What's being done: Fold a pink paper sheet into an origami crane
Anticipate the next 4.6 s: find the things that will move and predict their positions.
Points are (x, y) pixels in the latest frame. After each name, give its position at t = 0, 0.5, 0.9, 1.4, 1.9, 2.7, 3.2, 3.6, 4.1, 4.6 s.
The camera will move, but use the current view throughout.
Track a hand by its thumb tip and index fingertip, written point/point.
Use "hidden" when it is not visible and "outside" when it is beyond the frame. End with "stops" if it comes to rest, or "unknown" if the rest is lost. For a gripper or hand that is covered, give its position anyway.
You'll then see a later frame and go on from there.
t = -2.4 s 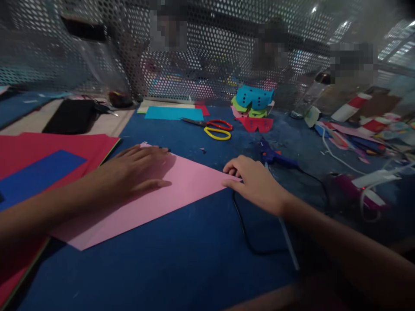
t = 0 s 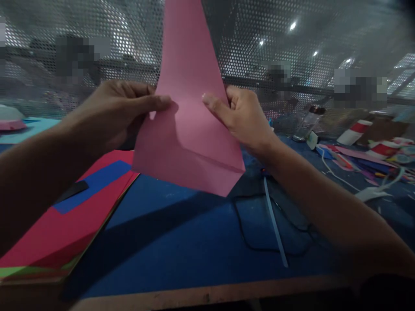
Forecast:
pink paper sheet: (188, 117) (199, 186) (199, 191) (197, 188) (200, 182) (197, 173) (203, 169) (230, 156) (221, 199) (194, 144)
left hand: (172, 100)/(169, 105) (180, 167)/(177, 165) (179, 172)/(176, 154) (177, 173)/(179, 171) (178, 177)/(180, 174) (174, 171)/(174, 164) (176, 170)/(175, 160) (166, 145)/(159, 121) (193, 174)/(194, 168) (160, 124)/(161, 123)
right hand: (201, 91)/(207, 110) (218, 172)/(218, 172) (223, 177)/(218, 169) (229, 184)/(224, 185) (231, 176)/(227, 174) (232, 172)/(230, 166) (237, 159)/(237, 152) (253, 127)/(244, 123) (191, 169)/(179, 165) (235, 177)/(230, 141)

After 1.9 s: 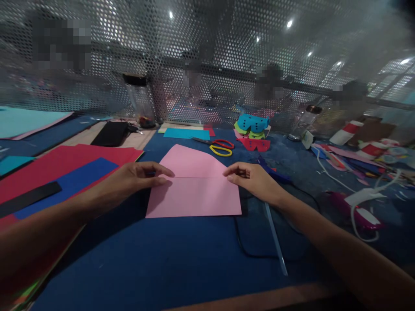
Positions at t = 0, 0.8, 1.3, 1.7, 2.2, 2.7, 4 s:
pink paper sheet: (194, 183) (191, 174) (197, 170) (229, 157) (218, 208) (187, 142) (191, 202)
left hand: (169, 178)/(172, 174) (165, 172)/(164, 163) (166, 171)/(166, 159) (154, 143)/(146, 114) (186, 178)/(186, 170) (145, 117)/(147, 116) (155, 210)/(167, 197)
right hand: (228, 177)/(223, 175) (229, 173)/(227, 166) (235, 159)/(235, 151) (256, 123)/(246, 119) (183, 174)/(167, 168) (234, 181)/(228, 139) (229, 205)/(220, 202)

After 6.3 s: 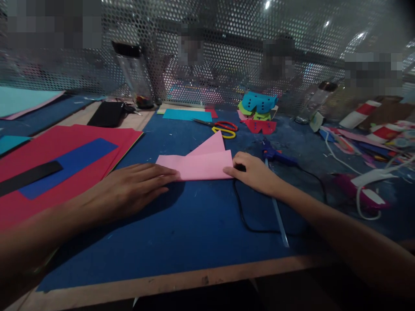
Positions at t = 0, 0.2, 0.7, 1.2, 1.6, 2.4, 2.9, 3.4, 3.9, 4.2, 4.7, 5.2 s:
pink paper sheet: (200, 164) (199, 164) (199, 163) (198, 164) (198, 164) (198, 164) (198, 163) (190, 164) (182, 163) (184, 162) (192, 164) (196, 164)
left hand: (164, 191)/(184, 179) (162, 191)/(182, 180) (162, 190)/(182, 182) (165, 190)/(182, 178) (168, 194)/(185, 181) (170, 195)/(185, 179) stops
right hand: (224, 168)/(237, 175) (227, 169)/(234, 173) (225, 170)/(234, 173) (224, 170)/(234, 174) (224, 170)/(234, 173) (224, 171)/(233, 173) (224, 170)/(234, 173) (201, 168)/(202, 169) (188, 177)/(188, 177) (191, 177)/(192, 176) (204, 177)/(203, 173) (218, 177)/(215, 168)

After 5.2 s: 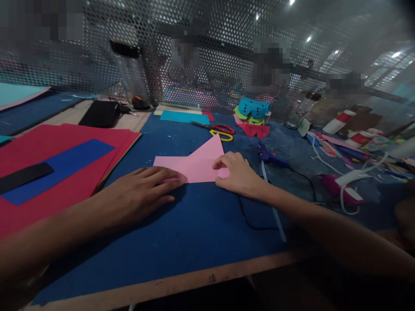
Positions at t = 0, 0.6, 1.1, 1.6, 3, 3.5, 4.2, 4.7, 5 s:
left hand: (174, 197)/(188, 183) (173, 198)/(189, 183) (179, 187)/(186, 181) (190, 178)/(184, 179) (166, 180)/(167, 173) (157, 180)/(160, 173) (147, 183)/(157, 172) (166, 176)/(170, 177) (174, 185)/(185, 182)
right hand: (219, 179)/(215, 170) (234, 178)/(227, 169) (227, 174)/(223, 174) (226, 175)/(222, 175) (226, 176)/(222, 176) (226, 176)/(222, 176) (226, 176)/(222, 176) (226, 176)/(222, 176) (218, 176)/(215, 177)

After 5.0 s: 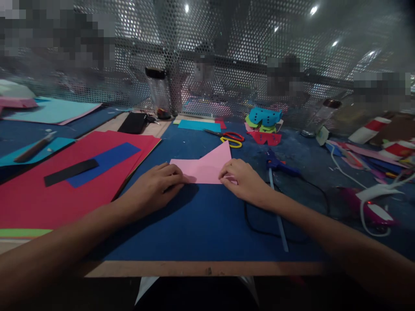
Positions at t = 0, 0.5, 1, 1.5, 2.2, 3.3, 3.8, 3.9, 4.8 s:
pink paper sheet: (207, 168) (200, 162) (204, 166) (206, 167) (209, 167) (213, 167) (211, 168) (210, 168) (207, 169)
left hand: (184, 183)/(193, 181) (186, 188)/(193, 186) (185, 188)/(196, 183) (185, 187)/(195, 183) (186, 188)/(195, 183) (198, 178)/(196, 172) (189, 179)/(190, 169) (186, 179)/(188, 168) (173, 176)/(174, 167)
right hand: (223, 179)/(220, 180) (201, 181)/(201, 180) (213, 182)/(210, 180) (228, 182)/(224, 182) (241, 181)/(233, 181) (235, 181)/(233, 181) stops

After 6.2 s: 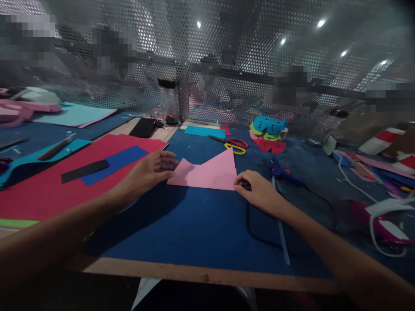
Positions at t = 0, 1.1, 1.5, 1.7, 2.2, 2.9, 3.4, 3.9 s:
pink paper sheet: (209, 174) (218, 181) (213, 196) (216, 196) (219, 188) (224, 186) (224, 188) (224, 190)
left hand: (179, 172)/(175, 157) (203, 211)/(206, 213) (203, 155)/(206, 156) (200, 148)/(203, 142) (198, 144)/(201, 143) (204, 165)/(218, 163) (211, 183)/(223, 171) (223, 184)/(229, 167)
right hand: (238, 186)/(235, 187) (239, 168)/(234, 175) (244, 168)/(240, 171) (245, 164)/(241, 166) (240, 155)/(237, 155) (240, 162)/(239, 163) (243, 164)/(239, 164) (244, 164)/(240, 165)

